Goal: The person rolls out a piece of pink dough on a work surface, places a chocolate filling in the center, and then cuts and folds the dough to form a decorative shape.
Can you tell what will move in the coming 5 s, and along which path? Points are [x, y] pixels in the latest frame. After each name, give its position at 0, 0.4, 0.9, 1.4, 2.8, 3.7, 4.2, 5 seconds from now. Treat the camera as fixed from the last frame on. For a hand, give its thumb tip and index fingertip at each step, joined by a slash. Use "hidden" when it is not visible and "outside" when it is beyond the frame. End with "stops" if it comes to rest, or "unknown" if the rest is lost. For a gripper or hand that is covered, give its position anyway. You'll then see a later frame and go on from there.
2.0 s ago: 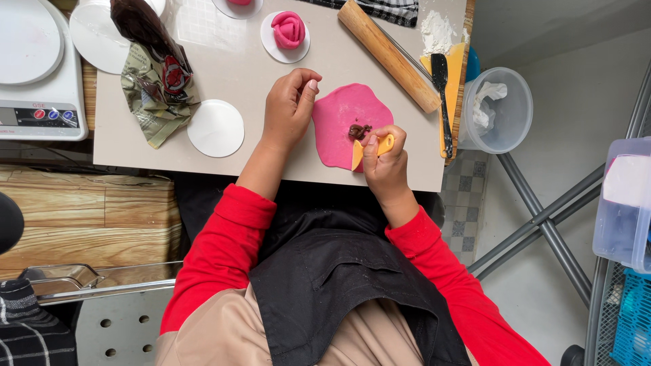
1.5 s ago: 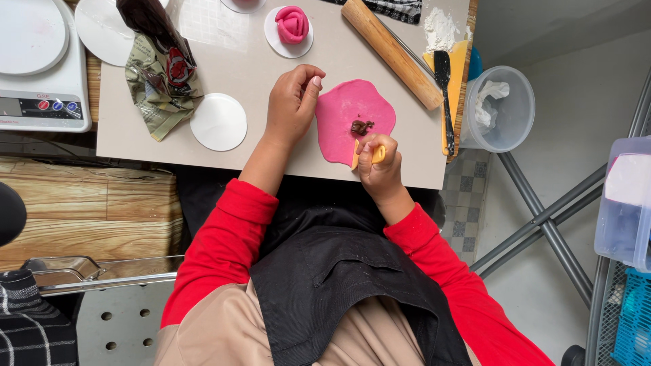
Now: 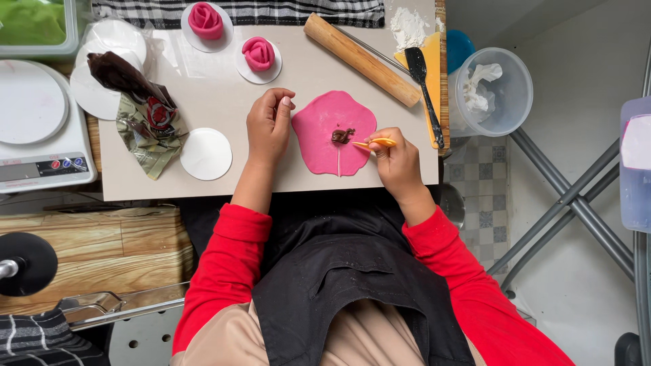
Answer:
small yellow plastic scraper: [373, 143] [371, 141] [375, 142] [388, 143] [366, 117] [365, 112] [369, 109] [397, 87]
right hand: [371, 143]/[376, 139] [369, 142]/[372, 139] [371, 144]/[374, 142] [385, 146]/[387, 143] [359, 120]/[375, 111] [360, 115]/[373, 105] [364, 111]/[378, 102] [390, 86]/[411, 78]

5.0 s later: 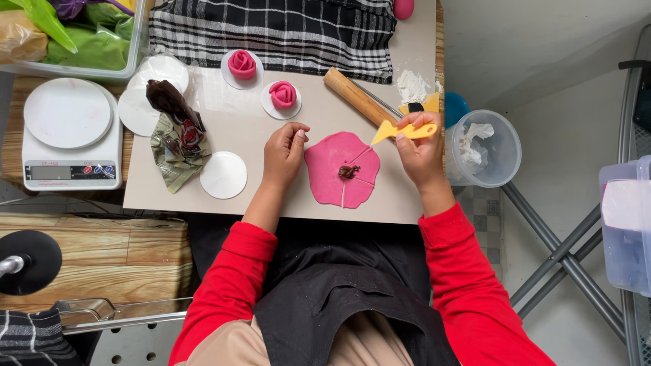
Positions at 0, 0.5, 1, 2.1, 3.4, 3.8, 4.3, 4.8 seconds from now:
small yellow plastic scraper: [403, 132] [357, 148] [350, 151] [342, 146] [323, 130] [323, 137] [329, 150] [332, 157]
left hand: [299, 131]/[308, 131] [299, 133]/[308, 133] [298, 133]/[307, 132] [298, 131]/[308, 132] [299, 132]/[307, 131] [315, 141]/[316, 137] [331, 162]/[328, 164] [331, 166]/[328, 166]
right hand: [397, 131]/[415, 126] [356, 153]/[359, 145] [350, 154]/[349, 150] [341, 145]/[336, 142] [321, 130]/[314, 125] [318, 139]/[317, 131] [397, 167]/[397, 164] [397, 160]/[397, 161]

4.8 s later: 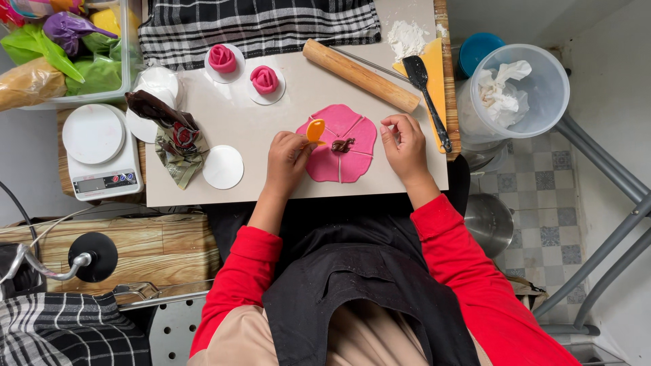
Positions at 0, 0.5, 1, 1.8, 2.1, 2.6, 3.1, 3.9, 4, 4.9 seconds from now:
small yellow plastic scraper: [315, 133] [321, 133] [325, 135] [318, 139] [315, 140] [303, 143] [289, 147] [241, 127] [241, 129] [242, 134]
left hand: [315, 143]/[313, 143] [318, 144]/[317, 143] [319, 145]/[319, 143] [315, 146]/[314, 149] [313, 146]/[313, 149] [299, 150]/[300, 153] [286, 155]/[286, 157] [260, 150]/[215, 124] [259, 148]/[214, 125] [344, 175]/[340, 179]
right hand: [384, 124]/[384, 125] [381, 126]/[383, 127] [380, 126]/[382, 128] [378, 127]/[380, 128] [377, 128]/[378, 130] [375, 129]/[376, 131] [374, 131]/[375, 132] [379, 129]/[381, 130] [379, 129]/[381, 129] [373, 155]/[375, 156]

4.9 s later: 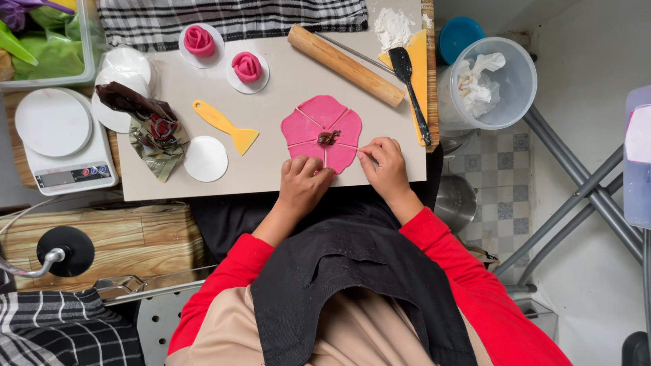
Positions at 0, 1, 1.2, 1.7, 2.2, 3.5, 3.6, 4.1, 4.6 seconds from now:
left hand: [332, 171]/[327, 175] [339, 175]/[327, 167] [333, 166]/[326, 168] [324, 151]/[324, 148] [323, 151]/[322, 148] [311, 149]/[312, 142] [310, 148]/[312, 142] [309, 139]/[311, 134] [308, 148]/[312, 129]
right hand: [360, 152]/[362, 152] [348, 141]/[351, 142] [346, 134]/[347, 129] [346, 129]/[342, 129] [337, 125]/[334, 121] [325, 117]/[321, 121] [327, 118]/[321, 120] [331, 118]/[324, 116] [332, 118]/[323, 116]

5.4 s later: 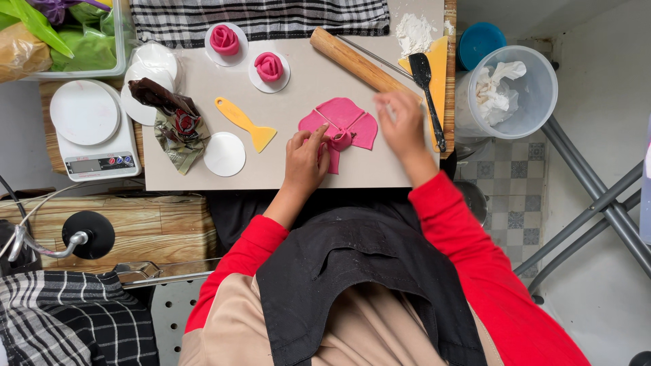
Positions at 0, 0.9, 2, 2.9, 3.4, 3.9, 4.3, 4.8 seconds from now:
thin metal stick: [375, 58] [364, 52] [356, 161] [352, 160] [348, 157] [344, 156] stops
right hand: [378, 105]/[376, 100] [389, 61]/[376, 50] [371, 170]/[358, 158] [366, 169]/[353, 158] [361, 170]/[349, 156] [356, 170]/[345, 156] [351, 171]/[342, 157] [349, 170]/[341, 156]

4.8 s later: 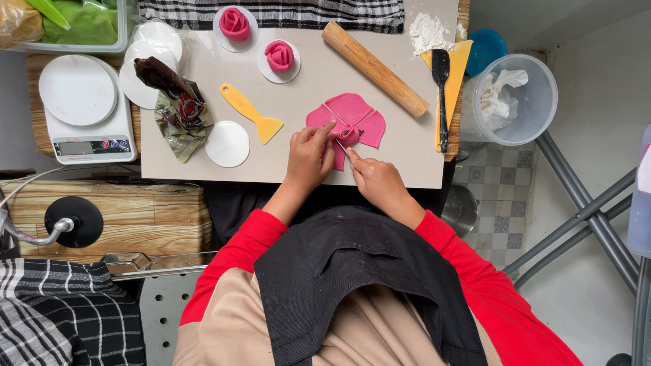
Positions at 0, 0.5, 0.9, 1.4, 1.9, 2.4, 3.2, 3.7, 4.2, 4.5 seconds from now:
thin metal stick: [348, 153] [382, 154] [372, 156] [366, 154] [361, 154] [361, 154] [363, 157] [361, 152] [363, 147] [361, 146]
right hand: [354, 167]/[347, 152] [374, 153]/[379, 153] [362, 154]/[366, 157] [355, 152]/[357, 156] [349, 150]/[351, 156] [348, 150]/[349, 156] [348, 150]/[350, 155] [348, 146]/[349, 152] [348, 141]/[349, 146] [346, 141]/[347, 147]

